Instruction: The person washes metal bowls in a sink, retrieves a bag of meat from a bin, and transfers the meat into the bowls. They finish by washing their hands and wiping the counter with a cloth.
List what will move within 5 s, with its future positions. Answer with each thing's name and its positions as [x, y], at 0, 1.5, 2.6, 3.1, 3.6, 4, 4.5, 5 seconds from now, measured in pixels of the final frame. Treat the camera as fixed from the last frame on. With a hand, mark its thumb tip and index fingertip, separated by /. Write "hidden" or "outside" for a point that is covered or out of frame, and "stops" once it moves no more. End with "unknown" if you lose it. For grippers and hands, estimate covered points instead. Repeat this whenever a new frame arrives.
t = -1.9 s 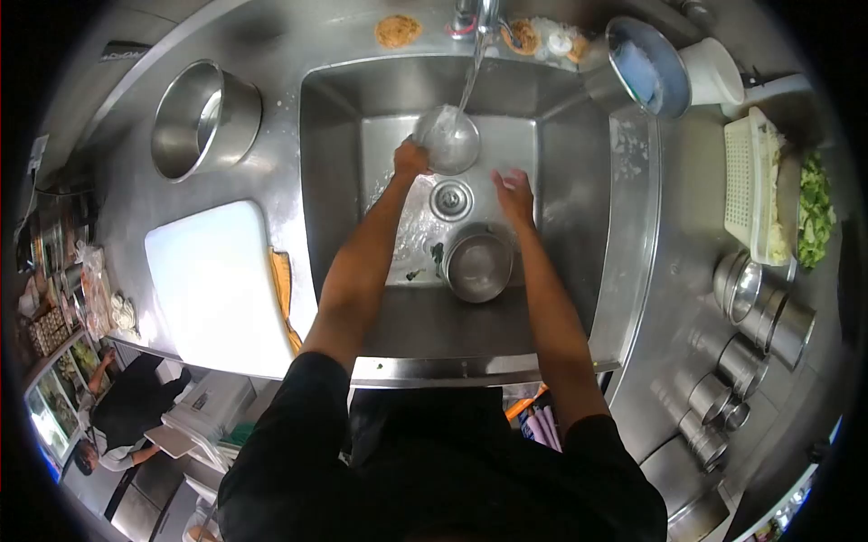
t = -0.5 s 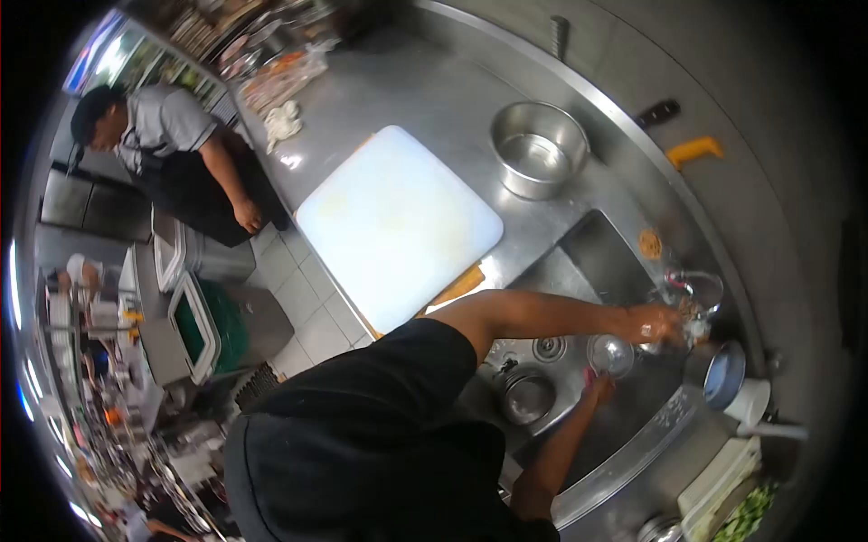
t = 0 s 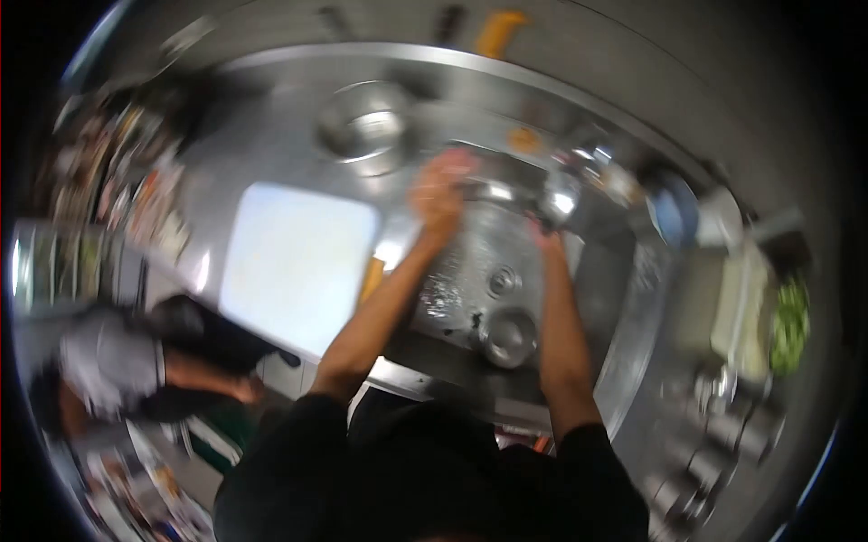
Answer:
steel bowl: [484, 184] [600, 198] [455, 300] [447, 307] [326, 312] [106, 237] [89, 229] hidden
steel bowl: [559, 198] [603, 301] [551, 198] [597, 239] hidden hidden hidden hidden
left hand: [461, 179]/[472, 159] [566, 185]/[576, 179] [425, 284]/[428, 266] [432, 292]/[425, 271] [308, 306]/[306, 287] [113, 243]/[119, 235] [190, 204]/[195, 195] [489, 318]/[478, 304]
right hand: [548, 204]/[546, 198] [612, 324]/[616, 324] [574, 203]/[589, 209] [562, 216]/[554, 207] [380, 282]/[389, 266] [390, 273]/[404, 265] [457, 301]/[458, 302] [527, 330]/[551, 334]

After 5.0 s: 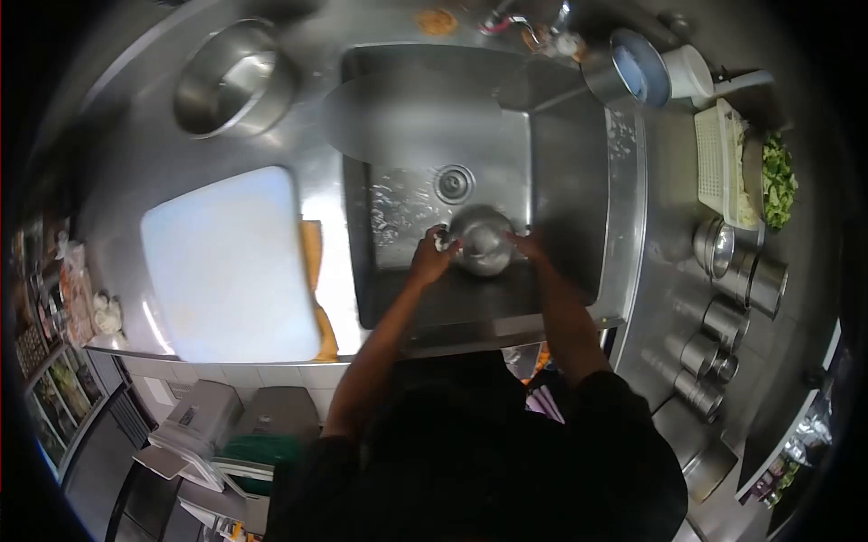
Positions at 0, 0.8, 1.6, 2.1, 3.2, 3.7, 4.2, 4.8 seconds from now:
steel bowl: [481, 241] [466, 123] [489, 80] [382, 182] hidden hidden hidden hidden
steel bowl: hidden hidden [468, 134] [500, 100] [386, 200] [389, 205] [389, 204] hidden
steel bowl: hidden hidden hidden [456, 119] [461, 123] [490, 114] [475, 84] [391, 203]
steel bowl: hidden hidden hidden hidden hidden [443, 112] [443, 112] [441, 133]
left hand: [461, 234]/[441, 221] [446, 121]/[431, 103] [457, 64]/[457, 59] [376, 153]/[391, 142] [369, 180]/[399, 163] [371, 180]/[400, 164] [374, 176]/[400, 156] [379, 179]/[402, 159]
right hand: [503, 228]/[529, 222] [499, 123]/[505, 111] [492, 116]/[497, 105] [486, 90]/[480, 83] [485, 118]/[486, 107] [494, 112]/[481, 107] [485, 99]/[496, 86] [460, 128]/[471, 125]

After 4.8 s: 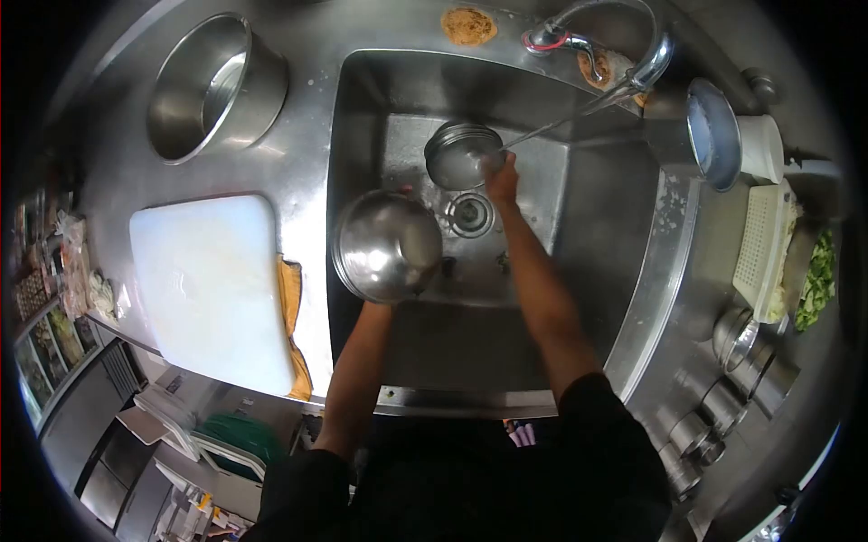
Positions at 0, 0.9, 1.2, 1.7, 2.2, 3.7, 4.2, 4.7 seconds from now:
steel bowl: [465, 159] [507, 131] [521, 126] [526, 143] [533, 159] [365, 288] [372, 282] hidden
steel bowl: hidden hidden hidden hidden hidden [529, 136] [527, 168] [412, 241]
left hand: [374, 223]/[407, 199] [364, 225]/[404, 205] [368, 227]/[403, 203] [365, 224]/[400, 199] [385, 215]/[425, 190] [338, 254]/[392, 230] [350, 247]/[396, 222] [385, 230]/[408, 195]
right hand: [488, 157]/[503, 154] [505, 123]/[514, 107] [545, 153]/[556, 141] [546, 143]/[551, 139] [555, 184]/[557, 172] [533, 135]/[533, 122] [544, 165]/[538, 155] [489, 244]/[499, 234]

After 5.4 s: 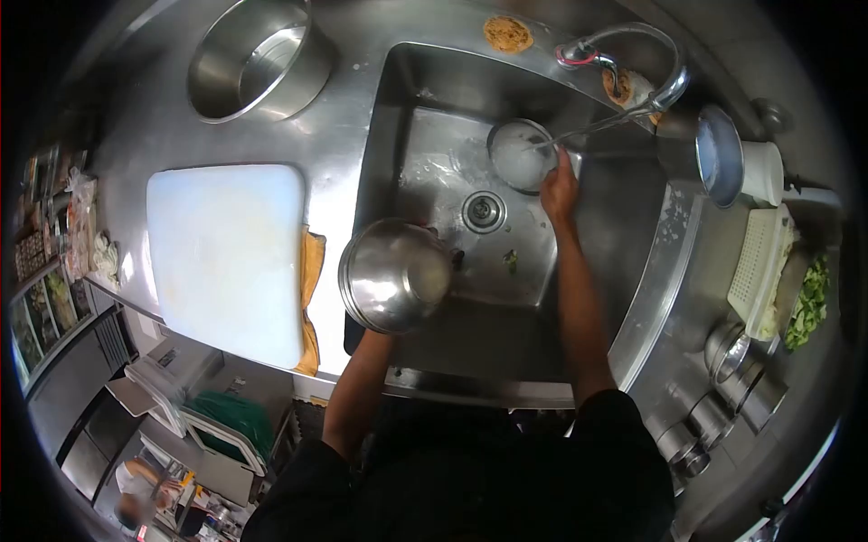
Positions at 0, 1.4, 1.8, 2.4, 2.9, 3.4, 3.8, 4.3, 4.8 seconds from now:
steel bowl: [522, 154] [434, 233] [412, 250] [411, 264] [414, 255] [415, 249] hidden hidden hidden
steel bowl: hidden [551, 159] [528, 153] [553, 142] [554, 140] [568, 161] [417, 239] [401, 271] [403, 227]
steel bowl: hidden hidden hidden [495, 149] [495, 149] [495, 149] [495, 149] [537, 145] [592, 157]
left hand: [378, 241]/[414, 226] [413, 221]/[446, 215] [392, 227]/[429, 212] [389, 236]/[426, 218] [396, 231]/[436, 216] [406, 217]/[448, 206] [397, 213]/[435, 200] [387, 228]/[424, 209] [477, 213]/[510, 216]
right hand: [554, 164]/[565, 141] [506, 261]/[510, 239] [536, 165]/[551, 168] [552, 142]/[557, 134] [573, 136]/[576, 123] [572, 199]/[579, 200] [511, 179]/[526, 178] [549, 156]/[571, 149] [592, 156]/[595, 140]

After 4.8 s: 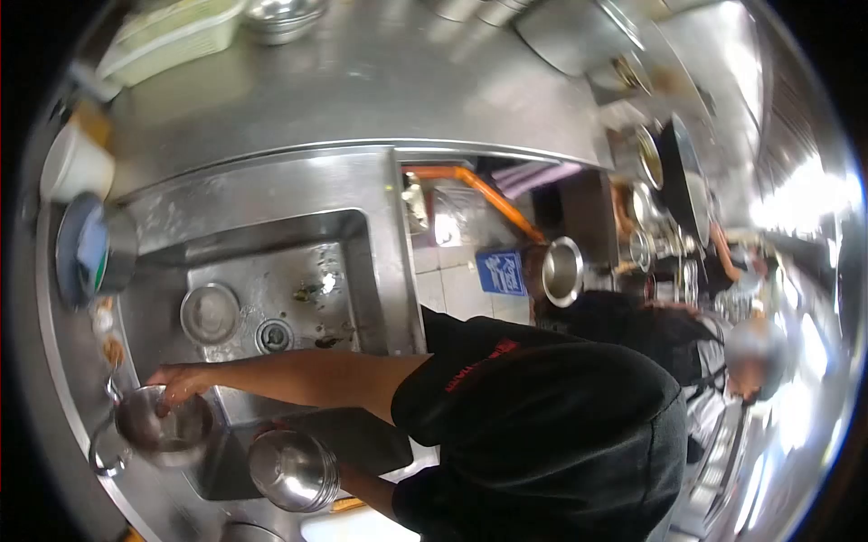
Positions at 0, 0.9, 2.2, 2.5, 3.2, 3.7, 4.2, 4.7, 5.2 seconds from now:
steel bowl: [164, 424] [308, 487] outside hidden hidden hidden hidden hidden hidden
steel bowl: [210, 313] [206, 346] [153, 445] outside hidden hidden hidden hidden hidden
left hand: [250, 444]/[239, 408] [277, 504]/[251, 476] outside/[310, 541] outside outside outside outside outside outside
right hand: [163, 407]/[154, 397] [219, 325]/[218, 312] [167, 420]/[151, 421] outside outside outside outside outside outside

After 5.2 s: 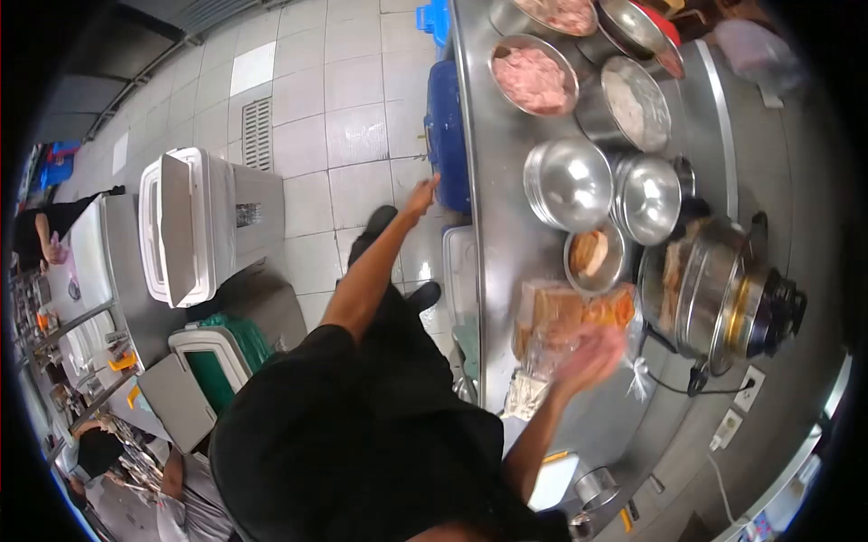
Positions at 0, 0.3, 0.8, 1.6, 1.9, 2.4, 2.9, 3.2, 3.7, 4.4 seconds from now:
blue cooler lid: [449, 133] [449, 133] [486, 154] [502, 200] [501, 197] [543, 191] [572, 190] [561, 169] stops
bag of pink minced meat: hidden hidden hidden [450, 147] [450, 147] [450, 147] [450, 147] [450, 147] [476, 159] [483, 165]
left hand: [438, 169]/[435, 179] [460, 171]/[437, 191] [463, 200]/[459, 209] [427, 195]/[413, 182] [431, 195]/[429, 177] [469, 243]/[478, 219] [451, 224]/[457, 206] [440, 204]/[442, 194] [418, 168]/[420, 165] [415, 156]/[419, 158]
right hand: [610, 334]/[602, 327] [431, 306]/[430, 306] [477, 222]/[489, 221] [507, 279]/[508, 273] [517, 257]/[518, 252] [522, 250]/[534, 255] [551, 261]/[546, 245] [494, 203]/[495, 199] [503, 162]/[497, 169] [505, 181]/[498, 184]

